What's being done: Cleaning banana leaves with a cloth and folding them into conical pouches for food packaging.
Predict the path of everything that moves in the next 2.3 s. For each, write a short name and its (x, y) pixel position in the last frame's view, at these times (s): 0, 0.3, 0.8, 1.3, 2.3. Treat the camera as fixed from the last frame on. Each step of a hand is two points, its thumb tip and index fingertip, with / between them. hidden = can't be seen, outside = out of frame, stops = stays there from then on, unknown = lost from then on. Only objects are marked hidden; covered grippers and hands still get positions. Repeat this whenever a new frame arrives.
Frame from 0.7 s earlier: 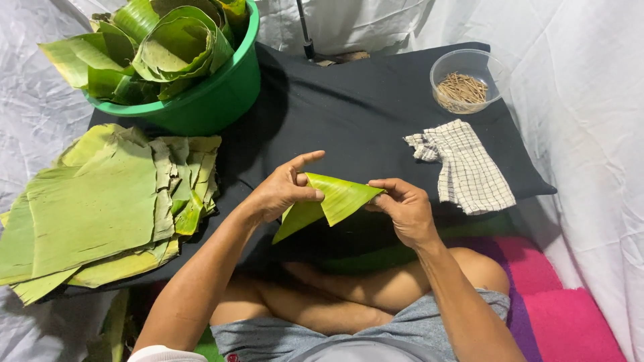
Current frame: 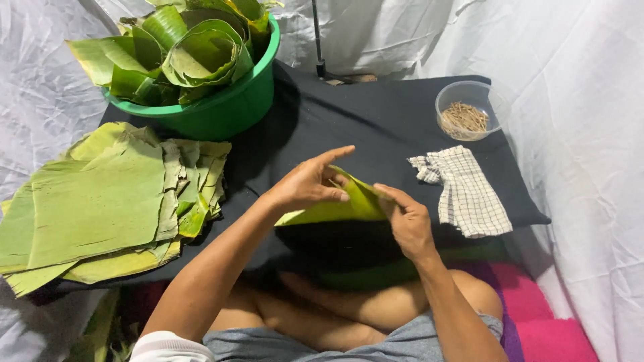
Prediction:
trimmed green banana leaf sheet: (340, 201) (376, 181) (379, 162) (343, 179) (345, 185)
left hand: (344, 203)/(352, 150) (335, 210)/(356, 168) (373, 213)/(347, 195) (318, 188)/(315, 177) (335, 185)/(337, 170)
right hand: (384, 200)/(377, 186) (427, 177)/(422, 169) (426, 177)/(429, 169) (394, 194)/(396, 182) (392, 206)/(375, 175)

